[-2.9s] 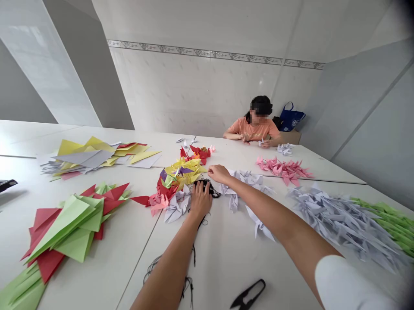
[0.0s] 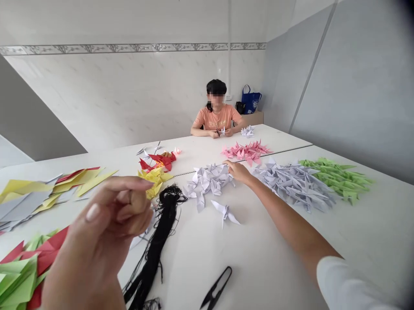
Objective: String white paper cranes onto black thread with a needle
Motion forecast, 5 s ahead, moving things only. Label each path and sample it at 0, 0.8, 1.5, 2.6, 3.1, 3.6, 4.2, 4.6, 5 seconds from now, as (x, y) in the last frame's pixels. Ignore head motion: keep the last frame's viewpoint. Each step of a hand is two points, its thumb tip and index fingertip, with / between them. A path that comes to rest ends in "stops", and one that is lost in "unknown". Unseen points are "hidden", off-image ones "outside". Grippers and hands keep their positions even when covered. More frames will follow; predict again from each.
single black thread strand: (157, 215) (182, 241) (189, 241) (192, 249) (194, 254) (196, 255) (181, 255) (181, 248) (186, 242)
white paper crane: (223, 169) (206, 183) (204, 182) (223, 186) outside hidden hidden hidden hidden
white paper crane: hidden hidden hidden hidden (237, 184) (237, 184) (228, 181) (221, 177) (229, 168)
left hand: (95, 199)/(130, 191) (195, 182)/(193, 182) (190, 183)/(178, 203) (202, 193)/(196, 208) (200, 197)/(197, 200) (207, 210)/(206, 213) (189, 202)/(190, 211) (190, 194)/(191, 203) (195, 193)/(196, 201)
right hand: (224, 169)/(223, 167) (231, 188)/(229, 191) (229, 183)/(227, 185) (241, 170)/(242, 174) outside outside (231, 176)/(234, 175) (229, 165)/(227, 169) (240, 158)/(235, 161)

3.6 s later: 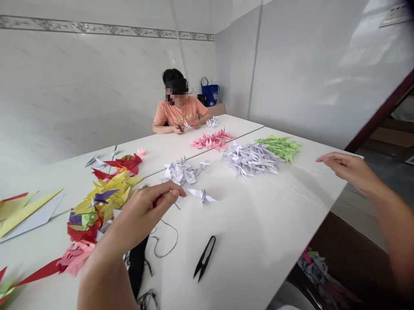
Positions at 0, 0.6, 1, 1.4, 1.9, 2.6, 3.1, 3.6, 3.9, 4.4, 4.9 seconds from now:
single black thread strand: (175, 232) (162, 239) (160, 235) (166, 230) (166, 224) (169, 217) (161, 223) (166, 215) (169, 218) (171, 215) (173, 223)
white paper crane: (203, 166) (199, 169) (189, 165) (194, 154) (188, 158) (183, 169) (178, 158) (176, 165) (176, 166) (176, 170) (178, 184)
left hand: (179, 192)/(180, 197) (160, 192)/(164, 201) (161, 186)/(164, 195) (167, 185)/(169, 193) (172, 176)/(174, 184) (169, 173)/(171, 186) (161, 179)/(168, 169) (148, 167)/(165, 185) (162, 174)/(156, 194) (174, 179)/(165, 196) (164, 184)/(152, 199)
right hand: (320, 161)/(316, 162) (202, 166)/(205, 164) (197, 155)/(196, 159) (205, 146)/(202, 150) (188, 156)/(188, 157) (182, 162)/(183, 166) (193, 142)/(180, 164) (184, 161)/(186, 162) (185, 163)/(186, 164) (183, 167)/(184, 170) (189, 172)/(194, 180)

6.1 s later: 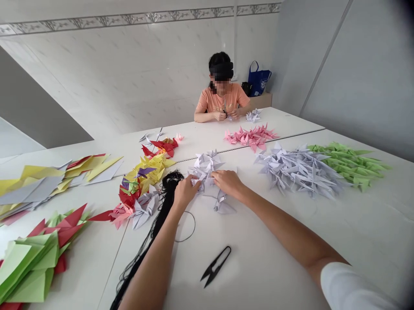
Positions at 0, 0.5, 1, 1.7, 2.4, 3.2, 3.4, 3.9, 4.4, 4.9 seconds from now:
single black thread strand: (194, 222) (195, 222) (194, 222) (194, 219) (194, 219) (193, 218) (193, 219) (191, 222) (188, 221) (186, 238)
white paper crane: hidden (227, 171) (222, 172) (214, 172) (217, 185) (217, 185) hidden hidden hidden hidden
white paper crane: hidden hidden hidden hidden (217, 163) (220, 159) (217, 166) (217, 179) (226, 185) (226, 185)
left hand: (201, 180)/(196, 182) (205, 182)/(201, 186) (210, 186)/(205, 190) (208, 176)/(201, 186) (204, 186)/(197, 190) (198, 173)/(200, 180) (206, 172)/(206, 186) (210, 184)/(200, 193) (188, 170)/(196, 171) (196, 188)/(204, 184)
right hand: (215, 180)/(213, 181) (229, 164)/(227, 168) (225, 159)/(220, 160) (225, 163)/(219, 163) (226, 163)/(220, 163) (227, 152)/(226, 155) (223, 156)/(222, 155) (228, 167)/(230, 162) (245, 177)/(244, 174) (210, 194)/(219, 199)

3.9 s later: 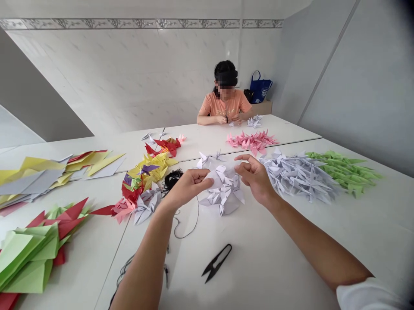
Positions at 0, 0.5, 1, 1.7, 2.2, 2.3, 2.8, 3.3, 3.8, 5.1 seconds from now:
single black thread strand: (197, 215) (195, 214) (196, 226) (232, 162) (251, 146) (251, 146) (219, 202) (219, 185) (215, 179) (211, 218)
white paper crane: (223, 177) (231, 183) (231, 183) (231, 183) (231, 183) (231, 183) (231, 183) hidden hidden hidden
left hand: (216, 180)/(206, 188) (197, 166)/(204, 168) (206, 182)/(214, 178) (196, 176)/(198, 183) (159, 164)/(164, 171) (156, 164)/(161, 170) (190, 177)/(194, 167) (225, 183)/(223, 189) (217, 177)/(213, 185) (222, 179)/(219, 187)
right hand: (234, 166)/(235, 161) (248, 177)/(247, 175) (221, 187)/(227, 193) (279, 137)/(277, 151) (336, 125)/(345, 132) (338, 123)/(346, 131) (241, 179)/(247, 187) (232, 184)/(237, 190) (248, 160)/(241, 163) (238, 169)/(229, 166)

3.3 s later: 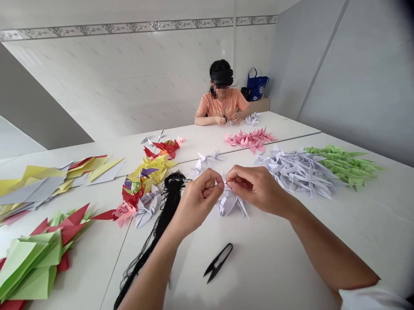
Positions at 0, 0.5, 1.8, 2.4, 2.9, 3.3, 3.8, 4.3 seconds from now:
single black thread strand: (215, 185) (210, 180) (208, 219) (207, 217) (211, 220) (214, 190) (215, 191) (211, 192)
sewing needle: hidden hidden hidden hidden (232, 183) (227, 185) (222, 187) (226, 184)
left hand: (222, 184)/(219, 190) (213, 178)/(210, 186) (218, 179)/(215, 187) (216, 177)/(215, 186) (225, 182)/(225, 190) (219, 183)/(221, 192) (216, 182)/(216, 193) (218, 188)/(220, 197)
right hand: (228, 184)/(234, 189) (243, 159)/(237, 163) (234, 169)/(225, 166) (233, 174)/(225, 177) (238, 171)/(241, 176) (229, 181)/(227, 189) (225, 187)/(231, 193) (228, 185)/(227, 189)

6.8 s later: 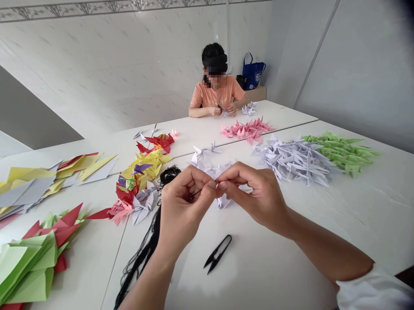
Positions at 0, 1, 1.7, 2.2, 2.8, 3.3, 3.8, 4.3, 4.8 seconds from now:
single black thread strand: (204, 190) (199, 193) (199, 192) (199, 192) (208, 185) (208, 185) (204, 189) (212, 178) (215, 178)
sewing needle: (217, 183) (218, 182) (218, 183) (219, 181) (220, 182) (222, 179) (224, 175) (226, 171) (228, 164)
left hand: (215, 182)/(215, 194) (214, 182)/(213, 196) (213, 180)/(213, 193) (214, 179)/(215, 189) (213, 179)/(215, 188) (213, 181)/(214, 190) (217, 180)/(217, 188) (213, 180)/(211, 190) (212, 183)/(217, 186)
right hand: (220, 185)/(219, 190) (221, 185)/(219, 190) (219, 186)/(220, 190) (217, 191)/(225, 188) (219, 190)/(229, 181) (224, 183)/(218, 183) (227, 175)/(225, 184) (231, 170)/(235, 176) (233, 161)/(235, 165)

